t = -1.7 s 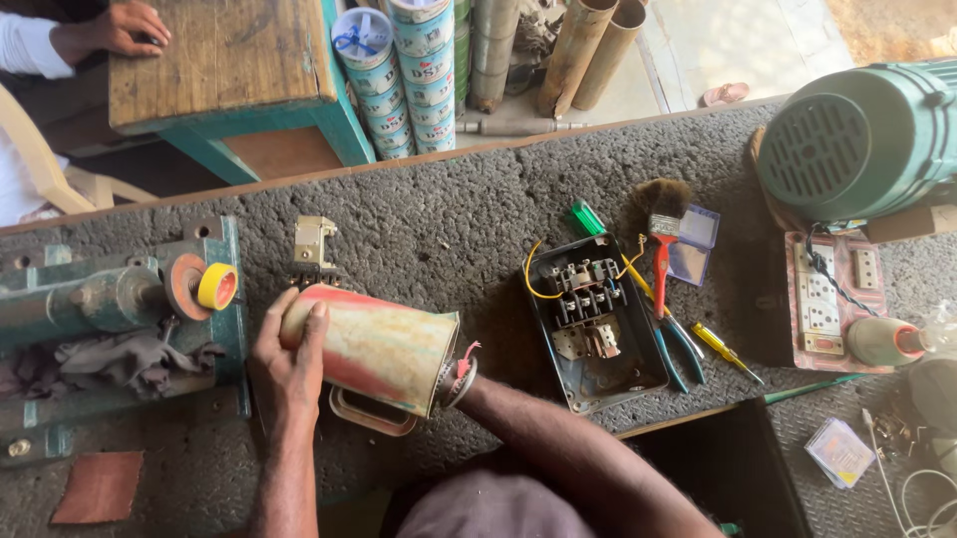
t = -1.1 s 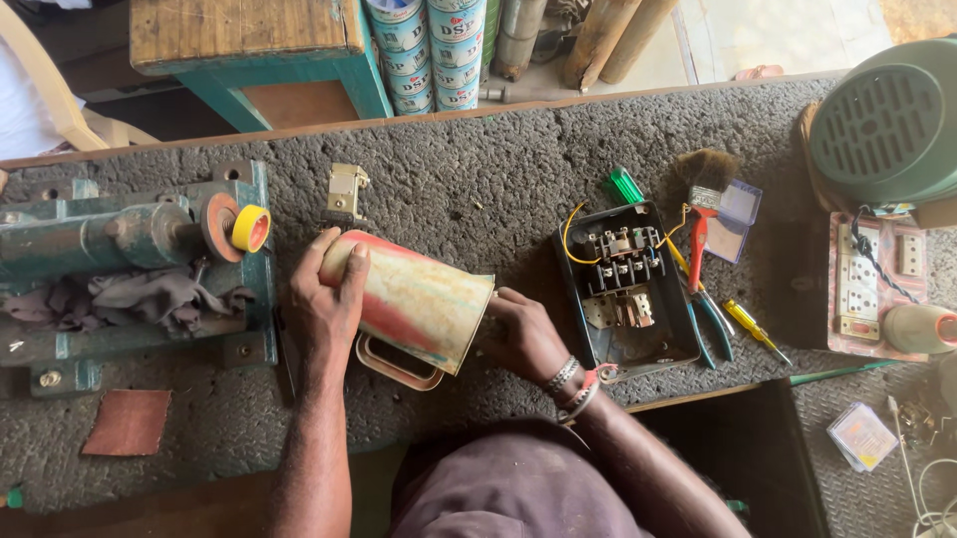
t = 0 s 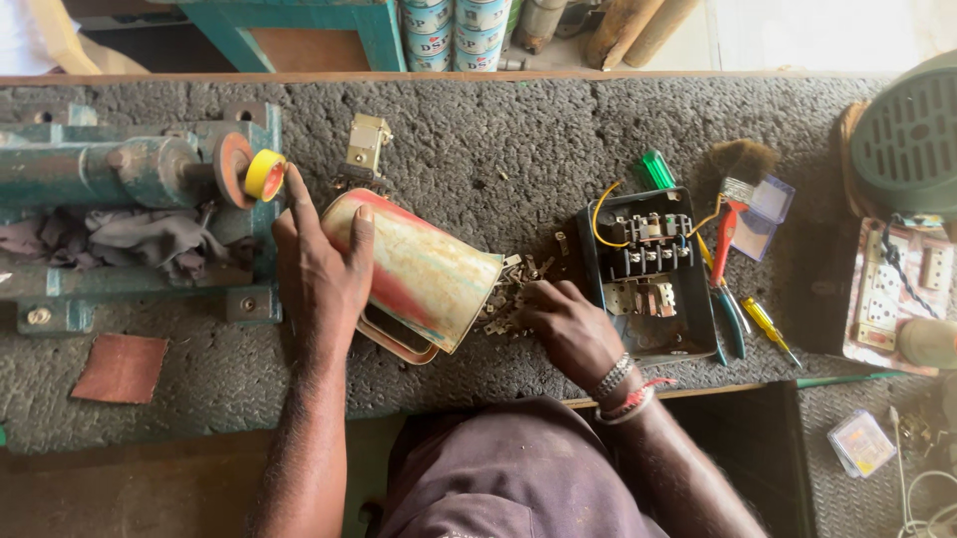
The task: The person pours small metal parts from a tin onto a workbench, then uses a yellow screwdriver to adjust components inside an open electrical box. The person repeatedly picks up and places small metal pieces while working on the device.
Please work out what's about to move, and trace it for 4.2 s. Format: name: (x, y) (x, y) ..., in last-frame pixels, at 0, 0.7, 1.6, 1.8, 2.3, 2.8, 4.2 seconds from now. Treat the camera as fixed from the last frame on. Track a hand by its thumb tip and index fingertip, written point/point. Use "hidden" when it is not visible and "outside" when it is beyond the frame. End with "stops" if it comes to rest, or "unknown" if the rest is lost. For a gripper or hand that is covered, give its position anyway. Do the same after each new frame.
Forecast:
pile of small metal parts: (519, 294) (511, 295) (510, 282) (510, 290) (511, 286) (507, 282) (533, 271)
left hand: (369, 214)/(281, 165) (450, 326)/(446, 300) (504, 385)/(478, 334) (504, 383)/(477, 321) (510, 384)/(479, 308) (503, 389)/(476, 347) (499, 389)/(473, 368)
right hand: (531, 330)/(513, 314) (530, 318)/(518, 314) (516, 306)/(484, 304) (534, 306)/(515, 295) (518, 299)/(509, 286) (497, 297)/(496, 289) (490, 341)/(471, 328)

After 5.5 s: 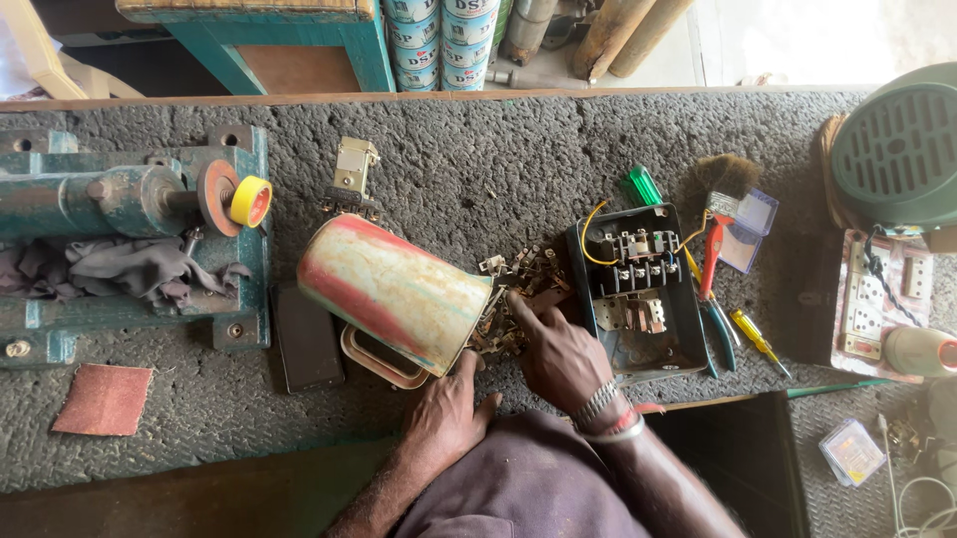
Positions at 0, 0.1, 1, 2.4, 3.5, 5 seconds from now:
left hand: (495, 395)/(473, 358) (496, 396)/(475, 359) (552, 379)/(548, 310) (522, 412)/(486, 342) (518, 418)/(490, 391) (515, 415)/(497, 399)
right hand: (541, 349)/(519, 289) (545, 363)/(522, 306) (566, 397)/(564, 348) (556, 400)/(549, 338) (539, 317)/(538, 313) (538, 317)/(537, 306)

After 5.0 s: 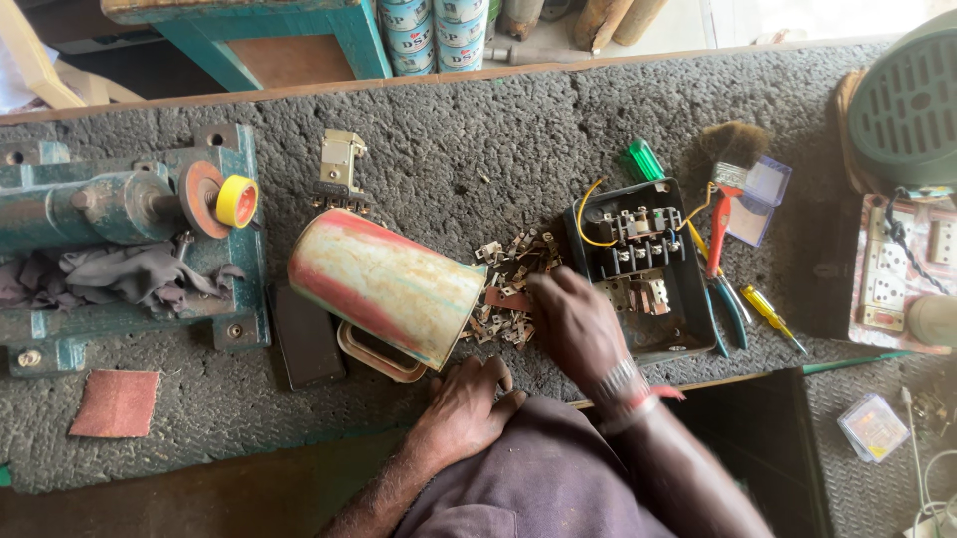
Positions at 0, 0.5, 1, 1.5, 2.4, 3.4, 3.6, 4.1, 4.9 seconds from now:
yellow screwdriver: (772, 318) (772, 318) (772, 318) (772, 318) (772, 318) (772, 318) (772, 318) (772, 318) (855, 297)
pile of small metal parts: (508, 290) (504, 291) (530, 283) stops
small metal contact piece: hidden hidden (539, 333) (541, 347) (538, 342) (530, 327) (529, 326) (556, 327) (632, 233)
left hand: (519, 400)/(500, 384) (521, 398)/(500, 368) (528, 359)/(532, 320) (536, 358)/(531, 331) (527, 354)/(529, 327) (531, 344)/(522, 309) (531, 346)/(521, 301) (542, 332)/(556, 319) (623, 240)/(629, 229)
right hand: (537, 301)/(535, 290) (522, 254)/(525, 252) (545, 340)/(540, 335) (551, 350)/(547, 350) (549, 344)/(543, 341) (538, 324)/(535, 317) (541, 321)/(541, 310) (566, 339)/(572, 329) (838, 311)/(867, 305)

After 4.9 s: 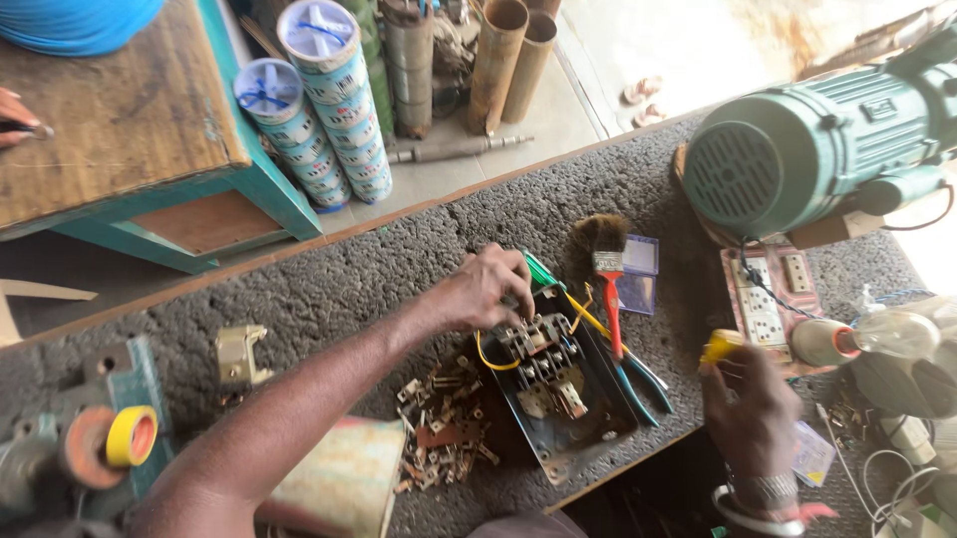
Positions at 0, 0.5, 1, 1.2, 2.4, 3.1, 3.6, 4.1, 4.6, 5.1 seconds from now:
yellow screwdriver: (719, 350) (659, 357) (559, 320) (561, 321) (563, 327) (570, 327) (571, 326) (565, 325) (550, 328) (550, 334)
left hand: (520, 331)/(523, 321) (519, 344)/(529, 335) stops
right hand: (710, 364)/(729, 355) (642, 357)/(713, 333) (547, 325)/(583, 301) (547, 328)/(585, 302) (548, 331)/(578, 301) (555, 331)/(598, 308) (554, 332)/(596, 309) (549, 332)/(588, 308) (537, 338)/(568, 308) (538, 337)/(565, 317)

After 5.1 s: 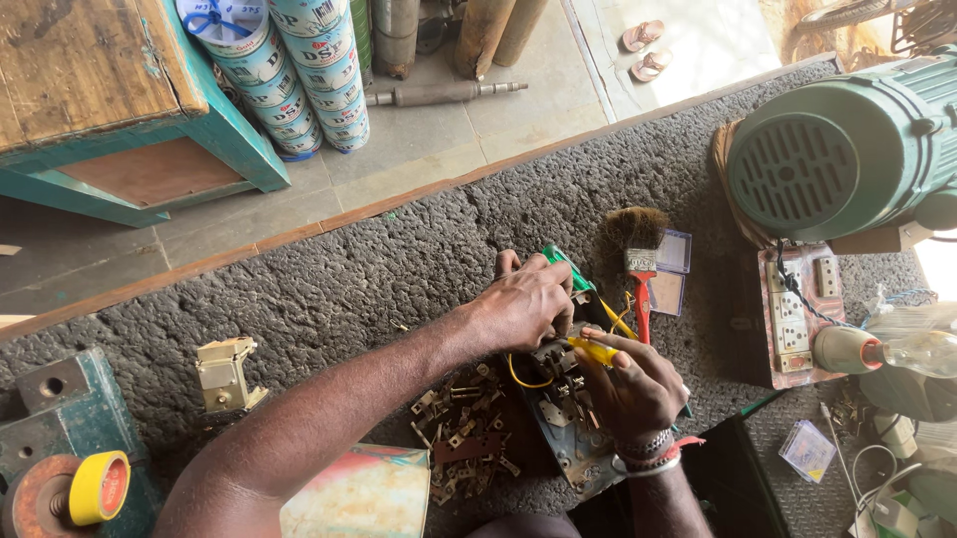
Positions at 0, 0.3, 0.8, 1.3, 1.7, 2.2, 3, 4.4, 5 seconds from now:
yellow screwdriver: (591, 350) (591, 350) (591, 347) (595, 343) (604, 339) (605, 339) (610, 339) (615, 342) (625, 343)
right hand: (576, 351)/(622, 345) (578, 356)/(620, 347) (575, 362)/(625, 349) (583, 348)/(629, 337) (595, 338)/(640, 330) (593, 338)/(640, 332) (603, 340)/(653, 336) (609, 341)/(659, 340) (623, 341)/(674, 342)

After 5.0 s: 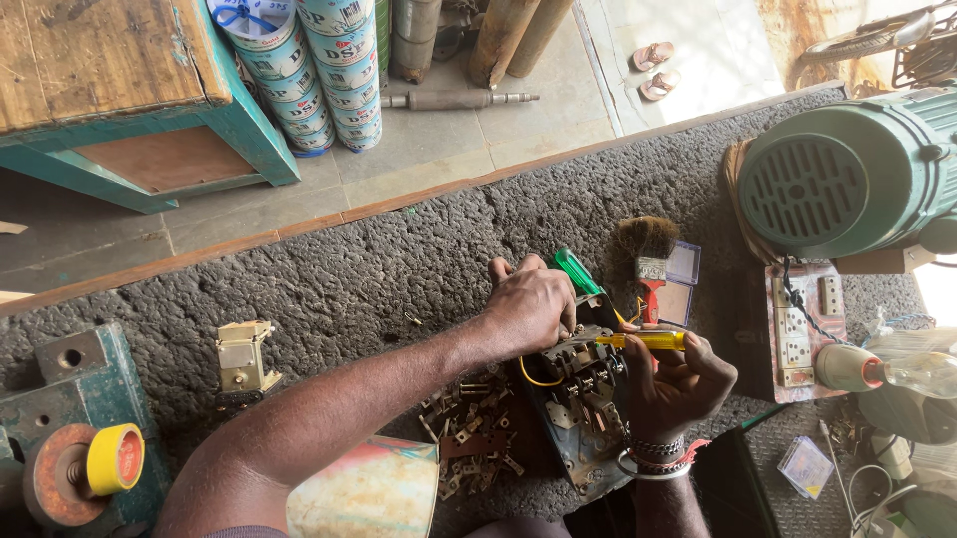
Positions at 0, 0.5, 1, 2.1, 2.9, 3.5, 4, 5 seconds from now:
yellow screwdriver: (640, 341) (615, 343) (605, 345) (608, 347) (616, 344) (620, 337) (675, 338) (620, 338)
right hand: (638, 338)/(689, 342) (606, 346)/(654, 339) (602, 353)/(638, 343) (597, 354)/(643, 347) (611, 350)/(658, 344) (615, 343)/(663, 336) (683, 337)/(741, 345) (616, 349)/(663, 339)

